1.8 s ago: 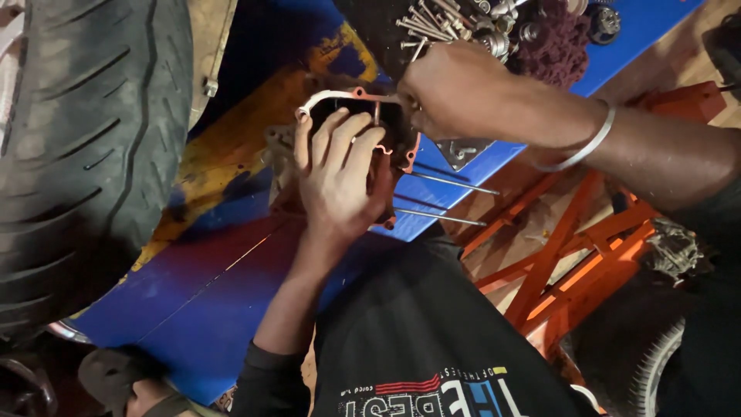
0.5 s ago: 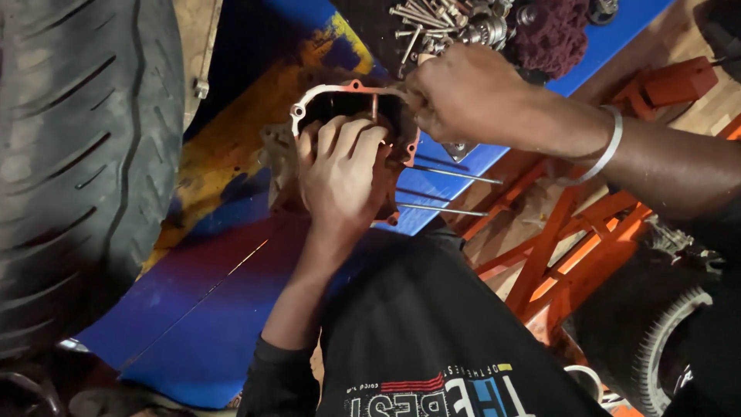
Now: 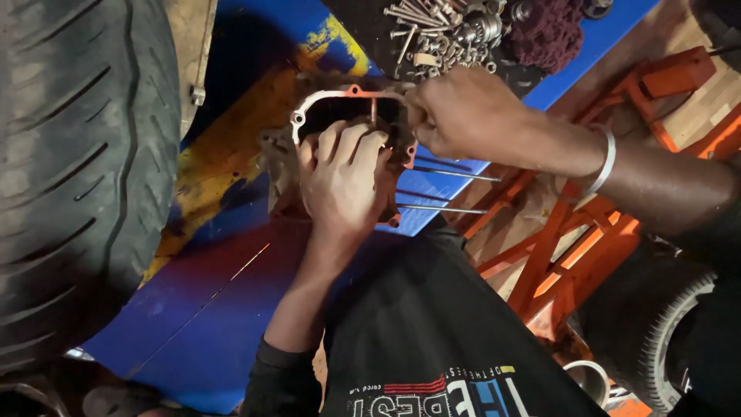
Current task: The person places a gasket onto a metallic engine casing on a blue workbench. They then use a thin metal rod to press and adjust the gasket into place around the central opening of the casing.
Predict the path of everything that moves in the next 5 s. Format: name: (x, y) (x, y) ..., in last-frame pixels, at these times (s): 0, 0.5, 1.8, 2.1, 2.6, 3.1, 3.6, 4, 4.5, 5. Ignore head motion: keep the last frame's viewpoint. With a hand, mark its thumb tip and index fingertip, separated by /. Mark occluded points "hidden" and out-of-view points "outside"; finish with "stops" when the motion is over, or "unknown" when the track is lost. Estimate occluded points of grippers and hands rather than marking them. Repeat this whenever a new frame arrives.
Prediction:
metal engine casing with two long studs: (347, 158) (358, 160) (358, 154) (361, 154) (366, 152) (360, 156) (360, 156) (360, 156) (345, 164) (341, 164)
small thin metal scraper blade: (403, 96) (422, 146) (416, 136) hidden hidden hidden hidden (391, 93) hidden hidden
left hand: (389, 152)/(382, 136) (405, 156)/(408, 125) (409, 130)/(397, 124) (408, 133)/(396, 126) (405, 128)/(398, 118) (328, 45)/(325, 43) (336, 159)/(332, 156) (497, 241)/(486, 219) (312, 122)/(307, 92) (299, 119)/(300, 93)
right hand: (437, 122)/(432, 123) (434, 145)/(435, 140) (425, 131)/(436, 134) (427, 132)/(436, 137) (440, 127)/(441, 129) (447, 128)/(441, 107) (449, 120)/(456, 113) (415, 103)/(405, 92) (415, 114)/(404, 103) (411, 115)/(408, 99)

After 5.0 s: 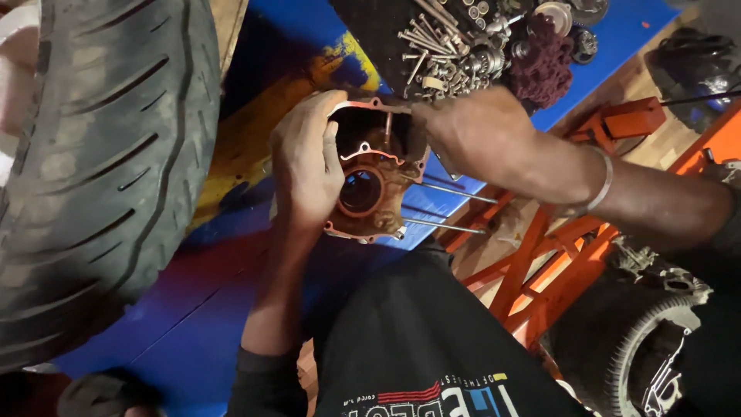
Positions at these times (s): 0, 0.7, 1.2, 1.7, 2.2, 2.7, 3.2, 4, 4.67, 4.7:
right hand: (435, 126)/(430, 110) (435, 123)/(432, 126) (436, 127)/(439, 131) (441, 121)/(439, 117) (437, 148)/(445, 152) (437, 138)/(441, 131) (449, 146)/(450, 138) (432, 151)/(438, 151) (439, 161)/(441, 157) (439, 164)/(441, 159)

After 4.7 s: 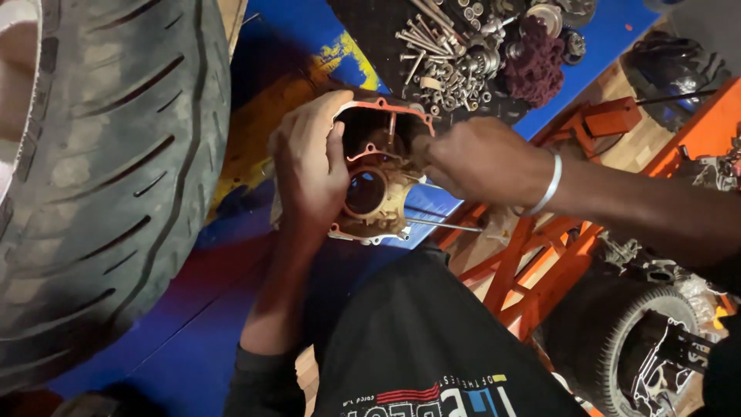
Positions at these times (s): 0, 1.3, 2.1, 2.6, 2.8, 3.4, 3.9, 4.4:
small thin metal scraper blade: hidden hidden hidden hidden hidden (412, 163) (418, 164) (426, 173)
left hand: (338, 123)/(344, 93) (342, 122)/(347, 90) (345, 121)/(351, 89) (342, 123)/(349, 90) (342, 119)/(347, 86) (343, 120)/(350, 87) (344, 121)/(351, 89) (354, 131)/(359, 100)
right hand: (433, 163)/(434, 158) (435, 160)/(445, 163) (430, 151)/(426, 146) (434, 152)/(426, 156) (424, 157)/(420, 155) (455, 164)/(427, 155) (445, 169)/(433, 166) (441, 184)/(443, 173)

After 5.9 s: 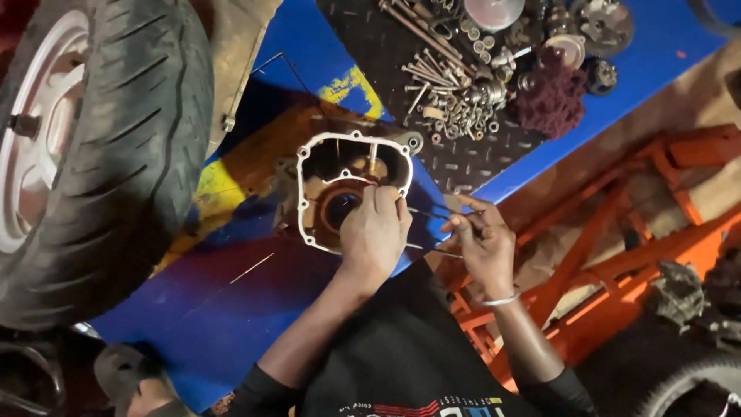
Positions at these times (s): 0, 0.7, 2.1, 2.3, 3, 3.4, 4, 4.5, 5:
metal engine casing with two long studs: (346, 192) (346, 192) (332, 188) (332, 188) (338, 189) stops
left hand: (403, 199)/(393, 198) (363, 213)/(357, 207) (273, 178)/(252, 144) (275, 177)/(253, 143) (282, 177)/(266, 142) (285, 180)/(269, 145) (284, 178)/(267, 144) (280, 175)/(267, 142) (285, 179)/(269, 144)
right hand: (454, 216)/(459, 198) (428, 242)/(433, 238) (402, 201)/(382, 183) (404, 201)/(385, 182) (399, 190)/(401, 192) (395, 196)/(401, 206) (390, 180)/(394, 175) (373, 168)/(380, 167) (386, 167)/(382, 170)

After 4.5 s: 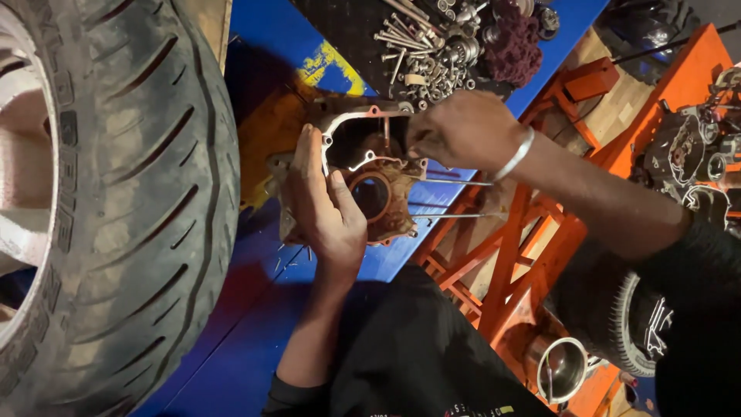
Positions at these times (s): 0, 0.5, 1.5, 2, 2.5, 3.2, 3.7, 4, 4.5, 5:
metal engine casing with two long studs: (366, 175) (364, 176) (364, 177) (362, 177) (363, 176) (363, 178) (370, 181) (379, 187) (409, 200) (422, 199)
small thin metal scraper blade: hidden hidden hidden (420, 165) (418, 170) (421, 168) (423, 173) (423, 177) (445, 190) (458, 181)
left hand: (332, 170)/(314, 131) (333, 174)/(313, 133) (336, 176)/(315, 135) (331, 172)/(311, 133) (332, 169)/(313, 130) (334, 171)/(313, 132) (339, 172)/(320, 135) (345, 178)/(327, 139) (372, 190)/(360, 151) (395, 200)/(389, 172)
right hand: (412, 141)/(416, 140) (426, 138)/(417, 143) (406, 149)/(425, 138) (433, 171)/(423, 161) (443, 182)/(431, 166) (432, 177)/(427, 165) (439, 176)/(432, 172) (445, 187)/(433, 176) (466, 196)/(454, 181) (473, 190)/(465, 178)

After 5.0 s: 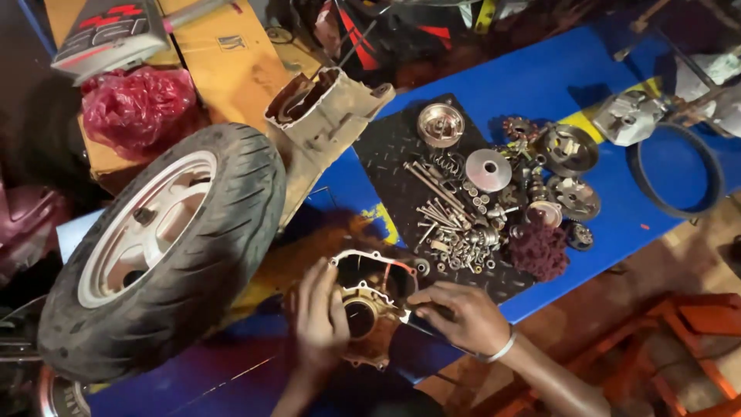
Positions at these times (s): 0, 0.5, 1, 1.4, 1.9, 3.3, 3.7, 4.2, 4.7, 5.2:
metal engine casing with two long studs: (361, 303) (359, 311) (358, 297) (357, 294) (354, 291) (342, 281) (343, 286) stops
small thin metal scraper blade: (405, 305) (417, 302) (405, 283) (396, 268) (384, 249) (403, 248) (390, 251) (363, 247) (333, 242) (372, 244)
left hand: (336, 295)/(335, 271) (414, 325)/(403, 309) (409, 312)/(402, 312) (376, 315)/(374, 305) (330, 262)/(339, 237) (321, 257)/(332, 231) (320, 256)/(332, 235) (323, 256)/(333, 236) (327, 254)/(334, 238) (339, 260)/(340, 241)
right hand: (419, 318)/(411, 303) (430, 311)/(424, 295) (432, 291)/(426, 274) (424, 285)/(423, 272) (409, 267)/(403, 257) (416, 259)/(410, 252) (404, 260)/(398, 253) (365, 246)/(352, 237) (360, 243)/(346, 239) (396, 246)/(374, 240)

